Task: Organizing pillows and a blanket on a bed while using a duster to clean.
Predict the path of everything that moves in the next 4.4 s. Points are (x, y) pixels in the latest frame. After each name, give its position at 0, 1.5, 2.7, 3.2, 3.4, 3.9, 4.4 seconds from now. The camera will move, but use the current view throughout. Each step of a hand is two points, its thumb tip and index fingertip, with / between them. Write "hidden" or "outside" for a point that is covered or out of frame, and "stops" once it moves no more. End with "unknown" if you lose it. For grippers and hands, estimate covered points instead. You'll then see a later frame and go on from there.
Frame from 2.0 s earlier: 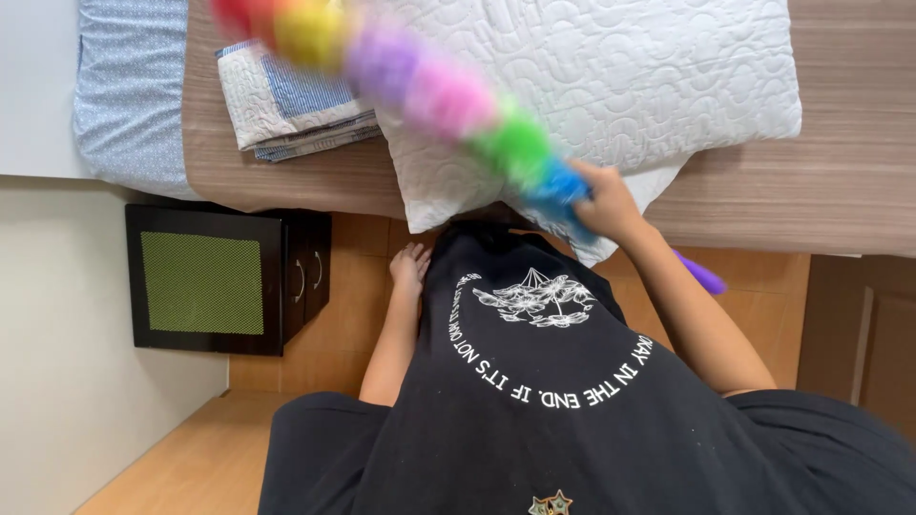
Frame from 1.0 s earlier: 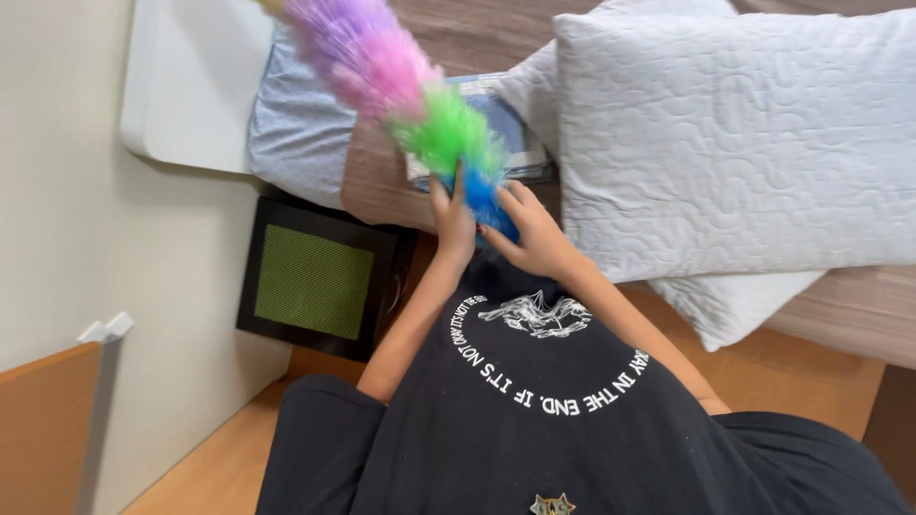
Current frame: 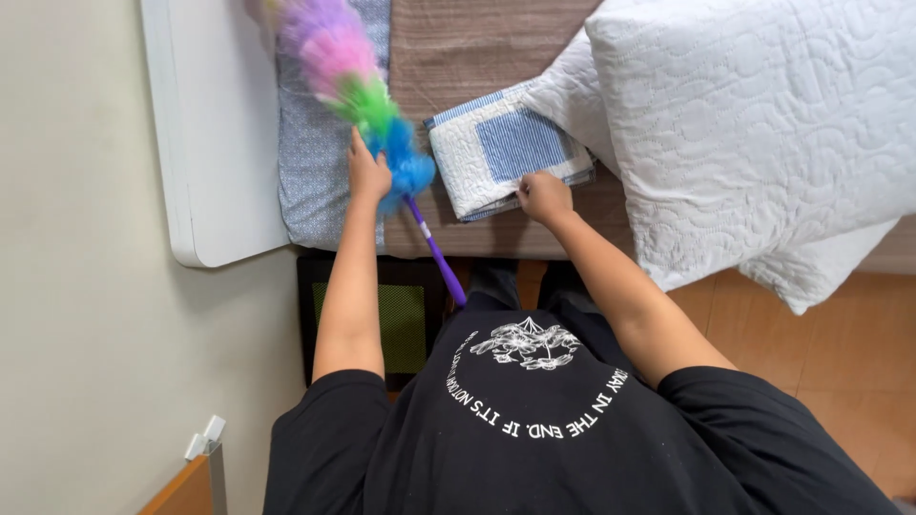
rainbow feather duster with purple handle: (365, 103) (568, 218) stops
blue patchwork pillowcase with striped back: (508, 147) (643, 230) (845, 215) (676, 164) (678, 164) (764, 182) (909, 272)
left hand: (382, 149)/(355, 124) (550, 207)/(544, 195) (805, 124)/(897, 70) (628, 302)/(664, 232) (627, 294)/(666, 237) (633, 269)/(664, 221) (596, 261)/(606, 248)
right hand: (521, 193)/(525, 193) (809, 158)/(808, 180) unknown

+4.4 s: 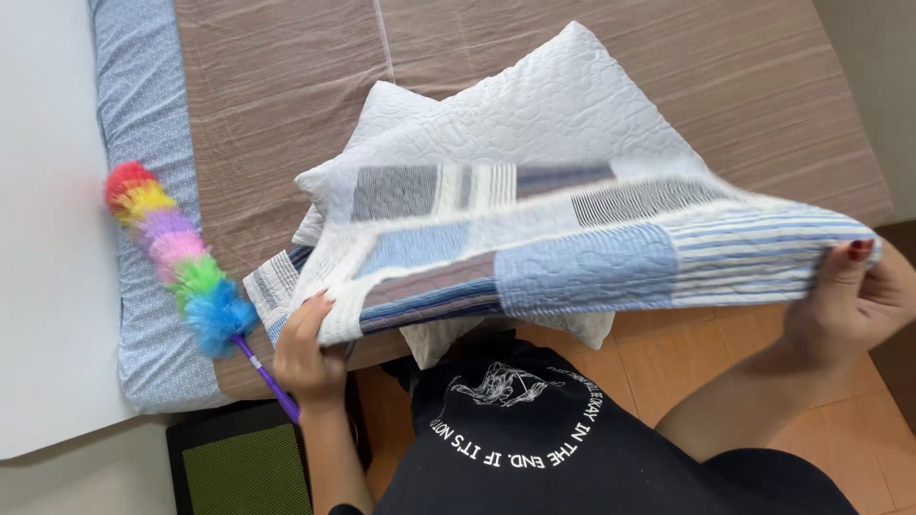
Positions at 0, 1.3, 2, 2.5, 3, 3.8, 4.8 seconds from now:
blue patchwork pillowcase with striped back: (530, 240) (506, 140) (525, 96) (502, 173) (506, 166) (562, 15) (481, 78)
left hand: (337, 311)/(326, 296) (373, 283)/(389, 248) (345, 170)/(330, 133) (384, 291)/(391, 260) (390, 215)/(384, 181) (364, 78)/(367, 72) (355, 202)/(362, 200)
right hand: (843, 265)/(806, 276) (638, 222)/(648, 255) (908, 155)/(874, 149) (619, 268)/(622, 279) (652, 167)/(628, 157) (731, 29)/(733, 5) (695, 107)/(719, 64)

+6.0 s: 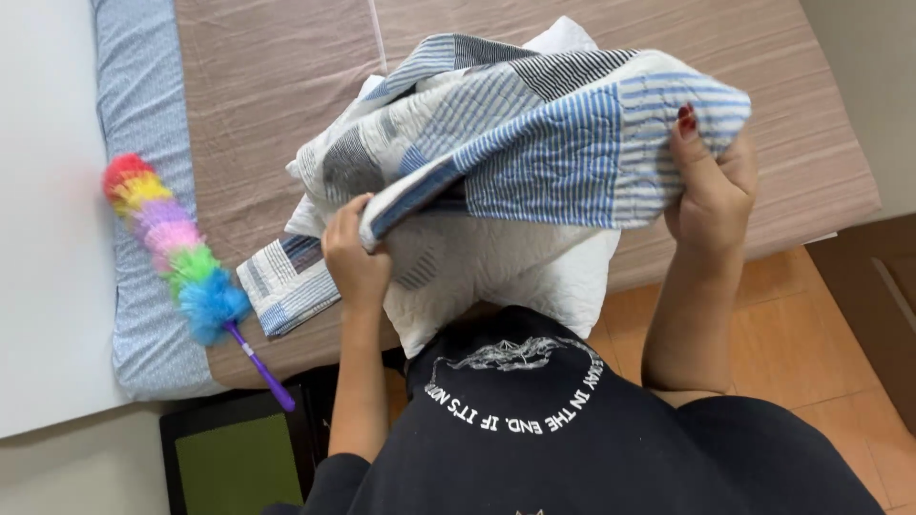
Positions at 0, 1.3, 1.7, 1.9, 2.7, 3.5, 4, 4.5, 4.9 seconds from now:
blue patchwork pillowcase with striped back: (515, 143) (446, 152) (440, 154) (441, 148) (246, 142) (236, 192) (194, 220) (214, 130) (288, 117)
white quilted pillow: (487, 236) (487, 236) (487, 236) (487, 236) (487, 236) (448, 99) (422, 93) (448, 51) (481, 74)
left hand: (378, 236)/(371, 196) (491, 8)/outside (487, 151)/(451, 115) (467, 154)/(452, 118) (74, 140)/outside (150, 219)/(136, 200) (64, 228)/(20, 220) (269, 69)/(259, 32) (399, 90)/(415, 58)
right hand: (678, 126)/(665, 116) (641, 168)/(631, 153) (580, 234)/(571, 234) (573, 208)/(589, 232) (421, 245)/(413, 242) (325, 105)/(331, 81) (382, 64)/(378, 72) (440, 56)/(433, 63) (457, 54)/(451, 58)

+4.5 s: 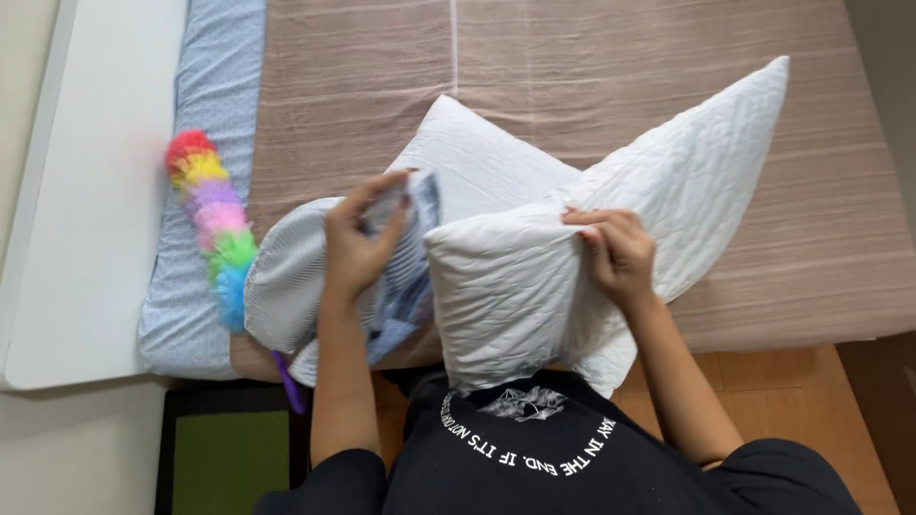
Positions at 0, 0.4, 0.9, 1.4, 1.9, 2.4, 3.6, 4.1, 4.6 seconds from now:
blue patchwork pillowcase with striped back: (336, 272) (421, 282) (397, 285) (408, 284) (378, 268) (374, 278) (410, 278) (404, 256) (430, 201)
white quilted pillow: (601, 236) (614, 250) (578, 237) (583, 229) (562, 231) (553, 240) (554, 224) (574, 209) (602, 209)
left hand: (404, 213)/(404, 179) (543, 271)/(570, 246) (464, 252)/(481, 219) (472, 305)/(481, 294) (402, 259)/(379, 237) (372, 307)/(348, 296) (395, 275)/(373, 265) (352, 221)/(349, 213) (442, 231)/(418, 218)
right hand: (582, 226)/(570, 226) (594, 218)/(585, 217) (481, 254)/(481, 230) (449, 284)/(447, 255) (415, 217)/(419, 208) (411, 230)/(415, 230) (513, 212)/(502, 218) (625, 176)/(601, 182) (706, 207)/(674, 207)

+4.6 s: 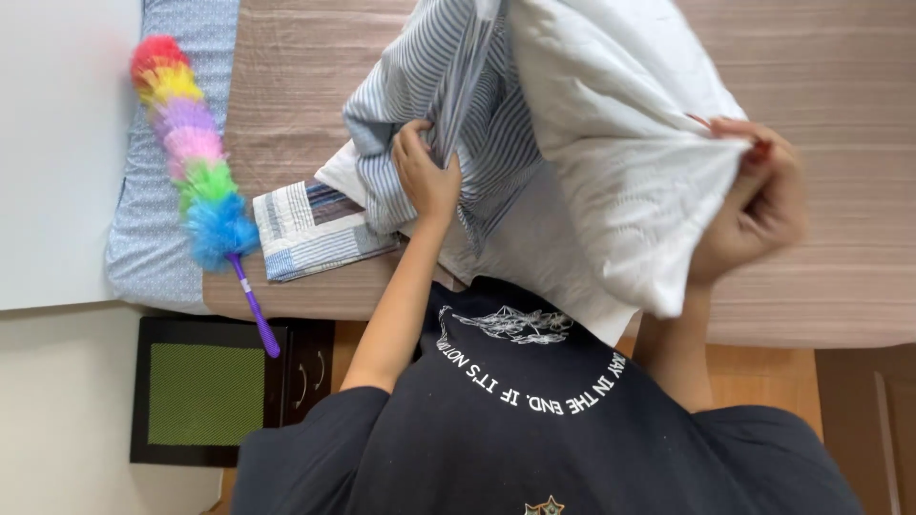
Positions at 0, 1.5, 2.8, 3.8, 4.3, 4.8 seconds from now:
blue patchwork pillowcase with striped back: (444, 114) (368, 159) (450, 124) (436, 129) (405, 138) (400, 148)
white quilted pillow: (637, 143) (564, 162) (621, 170) (612, 157) (586, 140) (582, 145)
left hand: (454, 151)/(429, 133) (354, 218)/(324, 194) (468, 242)/(461, 229) (440, 247)/(435, 253) (464, 259)/(455, 282) (457, 286)/(446, 308)
right hand: (777, 143)/(735, 142) (437, 200)/(432, 200) (476, 116)/(478, 109) (477, 202)/(476, 189) (449, 181)/(455, 175) (452, 213)/(437, 193)

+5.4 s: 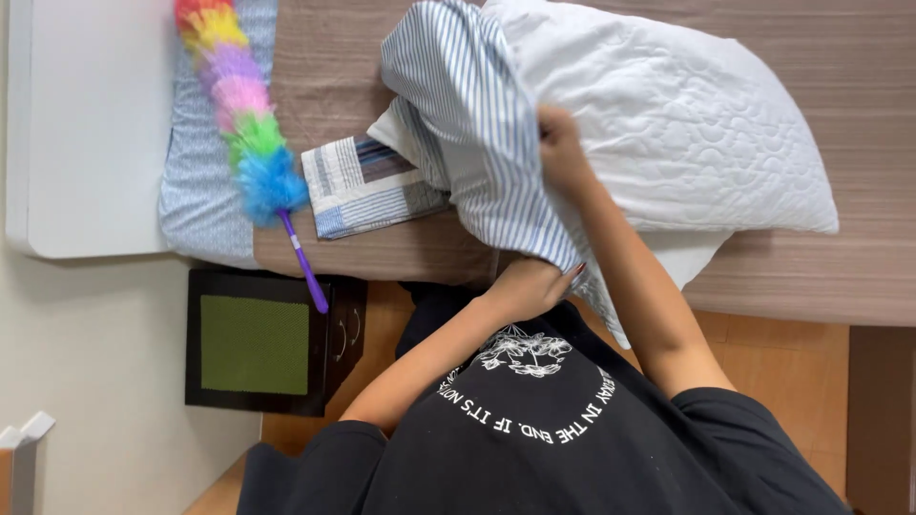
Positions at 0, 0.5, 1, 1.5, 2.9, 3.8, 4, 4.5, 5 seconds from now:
blue patchwork pillowcase with striped back: (479, 129) (544, 101) (441, 121) (427, 104) (443, 78) (431, 71) (442, 75) (434, 114) (430, 110)
white quilted pillow: (651, 129) (691, 120) (651, 135) (644, 140) (630, 108) (621, 100) (626, 97) (624, 109) (636, 122)
left hand: (577, 272)/(560, 282) (627, 253)/(601, 264) (494, 186)/(485, 185) (468, 175)/(455, 195) (507, 167)/(493, 143) (489, 204)/(481, 209) (509, 205)/(502, 222) (576, 261)/(544, 282) (486, 189)/(458, 203)
right hand: (513, 124)/(512, 128) (598, 112)/(600, 122) (479, 251)/(471, 230) (632, 125)/(654, 103) (487, 157)/(487, 148) (477, 177)/(464, 144) (489, 143)/(479, 116) (488, 162)/(478, 142) (474, 221)/(469, 183)

